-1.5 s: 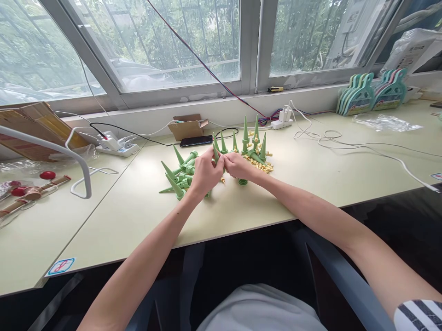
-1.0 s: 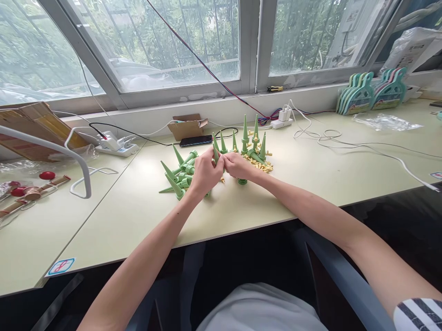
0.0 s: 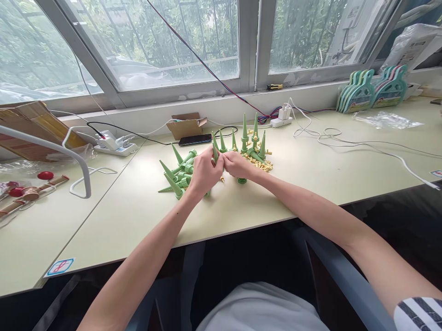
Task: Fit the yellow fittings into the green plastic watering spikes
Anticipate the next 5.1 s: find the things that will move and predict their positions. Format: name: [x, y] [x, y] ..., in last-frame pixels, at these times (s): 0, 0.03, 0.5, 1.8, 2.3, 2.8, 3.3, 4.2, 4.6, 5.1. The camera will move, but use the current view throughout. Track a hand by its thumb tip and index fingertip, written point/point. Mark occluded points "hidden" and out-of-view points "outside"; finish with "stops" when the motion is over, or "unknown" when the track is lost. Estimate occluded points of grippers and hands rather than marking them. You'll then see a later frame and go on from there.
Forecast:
left hand: [222, 157]/[222, 160] [222, 157]/[222, 160] [223, 156]/[222, 159] [222, 155]/[221, 158] [223, 155]/[221, 158] [222, 155]/[221, 159] [222, 155]/[221, 160] [223, 148]/[221, 155] [216, 145]/[213, 154] [212, 141]/[212, 156]
right hand: [221, 158]/[228, 167] [221, 158]/[228, 167] [221, 158]/[228, 167] [219, 155]/[228, 167] [219, 154]/[229, 166] [219, 154]/[229, 167] [219, 155]/[230, 167] [219, 146]/[230, 163] [215, 152]/[226, 162] [214, 151]/[226, 164]

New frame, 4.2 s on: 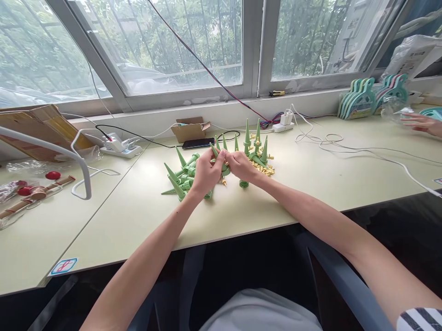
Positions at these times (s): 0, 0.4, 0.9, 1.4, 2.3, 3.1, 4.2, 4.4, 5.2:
left hand: [226, 151]/[224, 159] [220, 149]/[216, 158] [216, 145]/[215, 159] [215, 145]/[218, 159] [220, 149]/[221, 159] [220, 149]/[222, 157] [223, 150]/[225, 154] [224, 151]/[224, 155] [226, 153]/[226, 158]
right hand: [222, 150]/[232, 167] [218, 155]/[229, 166] [218, 154]/[228, 168] [217, 155]/[231, 169] [217, 152]/[232, 168] [218, 150]/[233, 166] [218, 152]/[231, 168] [217, 153]/[230, 169] [217, 158]/[232, 170]

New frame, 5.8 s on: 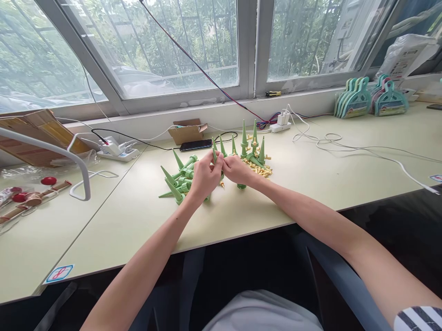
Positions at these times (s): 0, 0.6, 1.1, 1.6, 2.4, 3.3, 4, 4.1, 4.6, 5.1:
green plastic watering spike: [214, 157] [214, 157] [215, 157] [215, 157] [214, 156] [214, 156] [217, 158] [215, 156] [220, 153] [223, 160]
left hand: [223, 156]/[224, 160] [223, 156]/[224, 161] [224, 156]/[224, 161] [223, 156]/[223, 161] [223, 154]/[224, 159] [223, 155]/[223, 157] [224, 158]/[225, 159] [222, 156]/[223, 157] [215, 151]/[213, 151] [221, 152]/[220, 156]
right hand: [216, 160]/[230, 171] [215, 160]/[229, 172] [214, 159]/[228, 172] [214, 158]/[229, 171] [214, 157]/[227, 174] [214, 154]/[228, 170] [215, 156]/[228, 169] [215, 153]/[227, 167] [225, 141]/[232, 158] [222, 144]/[231, 161]

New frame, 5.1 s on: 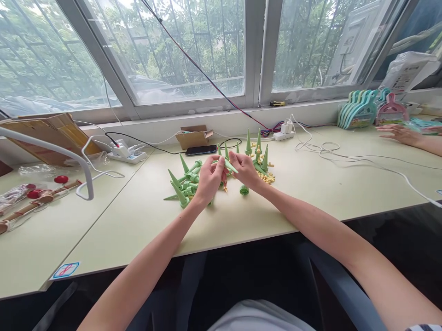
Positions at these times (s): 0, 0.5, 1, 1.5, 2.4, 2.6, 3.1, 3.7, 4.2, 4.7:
green plastic watering spike: [229, 165] [229, 170] [225, 159] [220, 160] [227, 161] [227, 161] [226, 150] [230, 155] [229, 161] [226, 154]
left hand: [227, 158]/[225, 162] [230, 166]/[230, 161] [230, 163]/[222, 155] [216, 153]/[218, 163] [223, 159]/[226, 159] [226, 162]/[226, 156] [229, 163]/[226, 154] [231, 162]/[231, 164] [233, 167]/[231, 170] [232, 162]/[224, 169]

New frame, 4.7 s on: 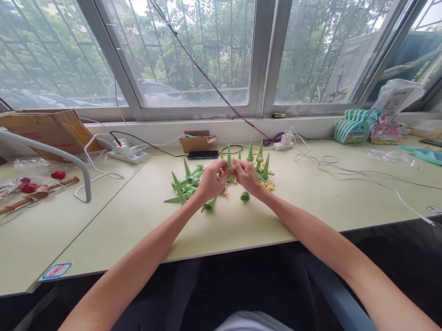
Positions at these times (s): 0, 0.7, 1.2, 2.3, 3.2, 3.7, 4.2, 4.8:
green plastic watering spike: [229, 160] [228, 164] [229, 170] [228, 163] [230, 165] [229, 166] [228, 170] [228, 172]

